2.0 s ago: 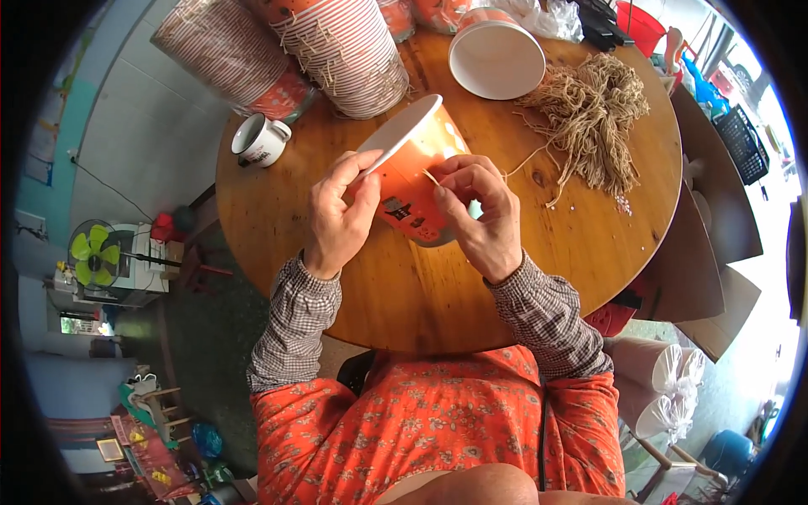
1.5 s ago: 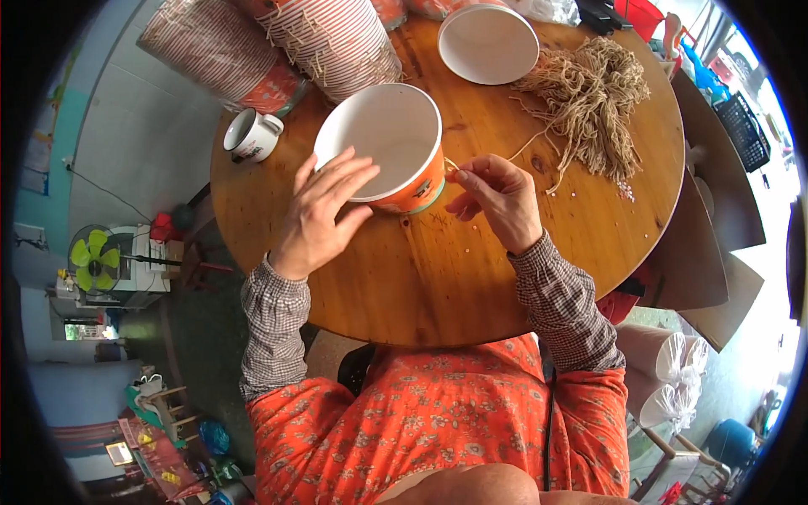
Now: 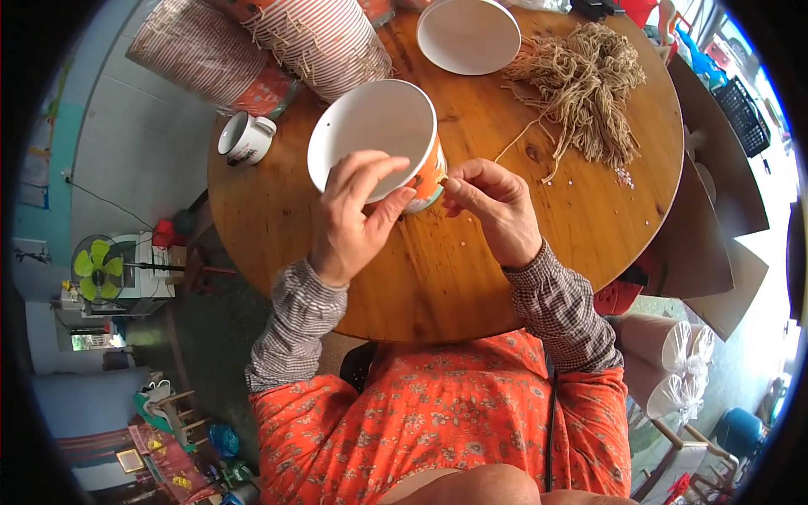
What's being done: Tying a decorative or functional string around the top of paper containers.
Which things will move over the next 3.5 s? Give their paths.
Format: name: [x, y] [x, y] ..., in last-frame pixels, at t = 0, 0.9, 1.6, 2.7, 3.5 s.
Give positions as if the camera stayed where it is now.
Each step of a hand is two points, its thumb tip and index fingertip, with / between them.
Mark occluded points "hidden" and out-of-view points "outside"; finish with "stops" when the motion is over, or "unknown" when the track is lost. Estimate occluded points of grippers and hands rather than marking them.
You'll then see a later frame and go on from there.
orange paper bucket: [377, 143] [384, 152] [384, 152] [361, 164] [363, 169]
piece of tan twine: [502, 153] [491, 196] [501, 192] [456, 160] [461, 202]
left hand: [408, 186]/[403, 162] [418, 241]/[411, 240] [415, 236]/[414, 225] [363, 205]/[361, 171] [364, 218]/[373, 173]
right hand: [452, 182]/[445, 185] [435, 255]/[435, 239] [442, 235]/[447, 236] [391, 261]/[385, 253] [381, 268]/[380, 259]

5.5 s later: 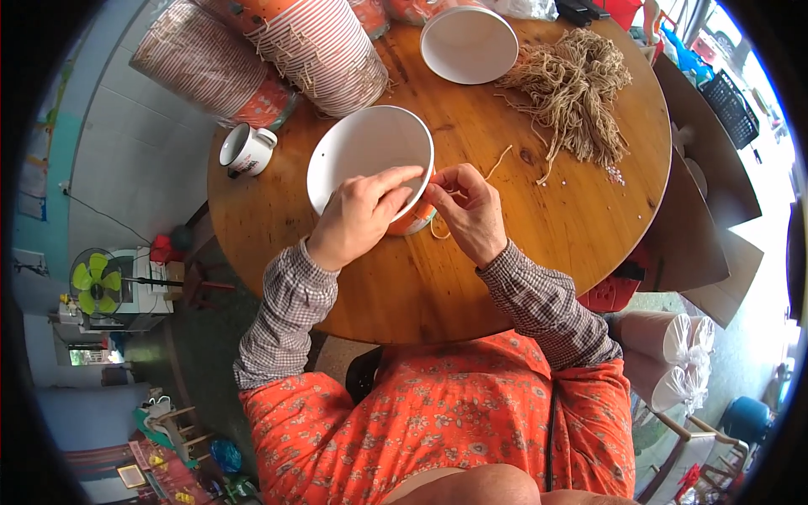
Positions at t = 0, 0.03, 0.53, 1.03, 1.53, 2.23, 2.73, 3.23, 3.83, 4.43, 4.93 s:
orange paper bucket: [372, 167] [369, 168] [415, 149] stops
piece of tan twine: [444, 227] [443, 227] [449, 201] [454, 199] [461, 155] [477, 171] [485, 158] [479, 177] [488, 173] [499, 187] [488, 201]
left hand: [407, 188]/[408, 177] [407, 186]/[409, 176] [402, 153]/[402, 154] [435, 165]/[439, 159] [430, 137]/[435, 147] [449, 147]/[460, 162] [456, 166]/[458, 166] [462, 148]/[475, 149] [462, 136]/[479, 146] [486, 166]/[487, 161] [472, 146]/[479, 154]
right hand: [429, 187]/[434, 185] [428, 187]/[434, 184] [450, 176]/[452, 159] [435, 155]/[434, 152] [476, 154]/[477, 141] [484, 146]/[479, 130] [494, 135]/[501, 139] [472, 161]/[481, 154] [485, 151]/[495, 145] [478, 156]/[491, 148] [486, 145]/[474, 137]

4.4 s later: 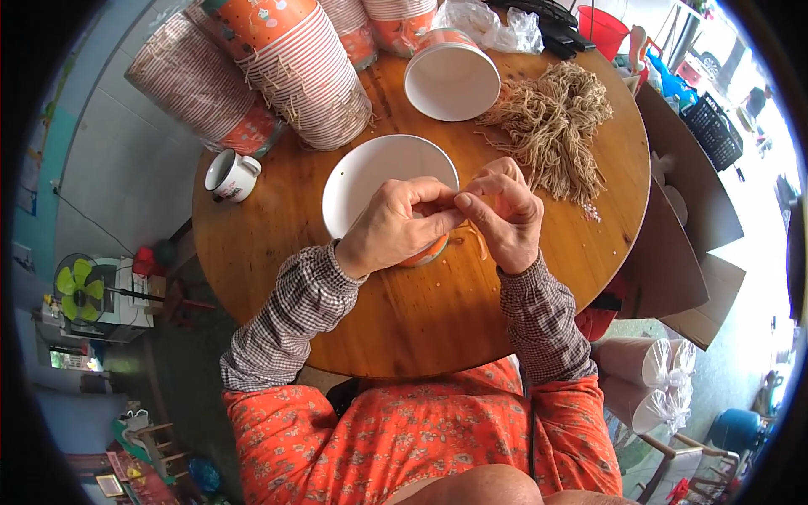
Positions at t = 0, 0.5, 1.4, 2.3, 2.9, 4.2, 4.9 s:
piece of tan twine: [472, 234] [461, 247] [450, 231] [440, 239] [446, 249] [440, 214] [459, 210]
left hand: [460, 213]/[461, 207] [447, 194]/[454, 200] [435, 194]/[438, 200] [427, 212]/[427, 205] [430, 223]/[441, 225] [422, 208]/[419, 205] [440, 212]/[440, 186]
right hand: [453, 203]/[466, 195] [461, 192]/[450, 184] [449, 217]/[455, 211] [448, 224]/[452, 216] [445, 217]/[449, 212] [455, 191]/[452, 193] [461, 185]/[466, 184]

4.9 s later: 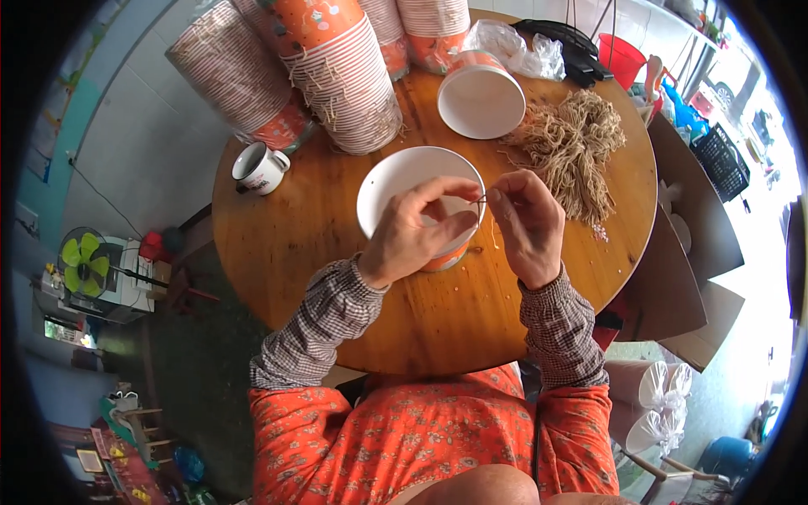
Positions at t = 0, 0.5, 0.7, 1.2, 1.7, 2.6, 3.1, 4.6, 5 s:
orange paper bucket: [420, 207] [416, 199] [416, 200] [440, 189] [411, 193] [411, 193] [411, 193] [430, 192] [431, 190]
piece of tan twine: [487, 215] [487, 200] [519, 184] [486, 212] [456, 207] [464, 228] [458, 223] [451, 149] [448, 148]
left hand: [470, 215]/[471, 192] [469, 220]/[464, 217] [468, 235]/[464, 238] [399, 246]/[409, 240] [442, 253]/[463, 225] [444, 276]/[448, 292] [450, 274]/[446, 270] [420, 230]/[424, 205] [419, 233]/[425, 205]
right hand: [491, 192]/[494, 191] [512, 179]/[504, 159] [586, 121]/[584, 103] [571, 164]/[558, 150] [494, 191]/[475, 187] [474, 288]/[475, 288] [462, 281]/[463, 279] [462, 226]/[465, 222] [459, 222]/[464, 219]

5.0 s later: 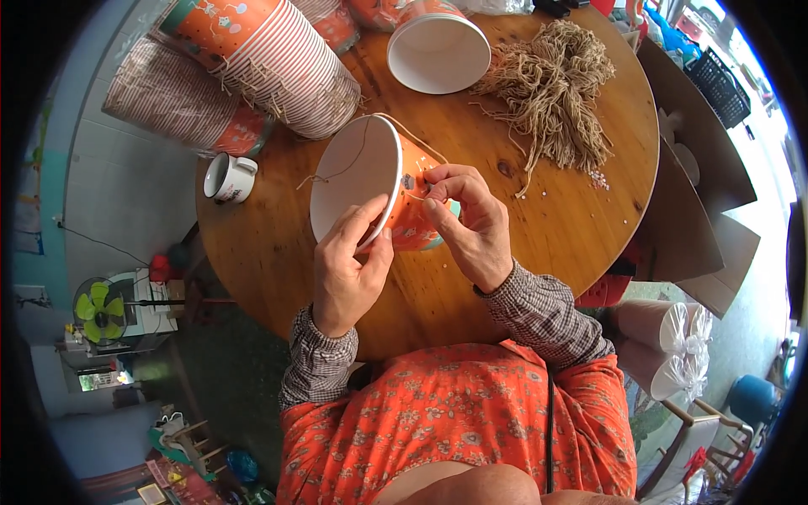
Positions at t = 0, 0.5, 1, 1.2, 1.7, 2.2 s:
orange paper bucket: [381, 183] [370, 189] [355, 208] [344, 209] stops
piece of tan twine: [398, 124] [403, 128] [373, 143] [395, 148] [399, 150] [412, 171]
left hand: [384, 228]/[384, 196] [410, 236]/[413, 205] [406, 204]/[405, 203] [396, 202]/[397, 202] [422, 209]/[422, 196] [400, 194]/[403, 187]
right hand: [427, 206]/[433, 200] [433, 212]/[441, 206] [436, 218]/[442, 199] [445, 206]/[448, 183] [429, 201]/[429, 188] [441, 192]/[440, 198]

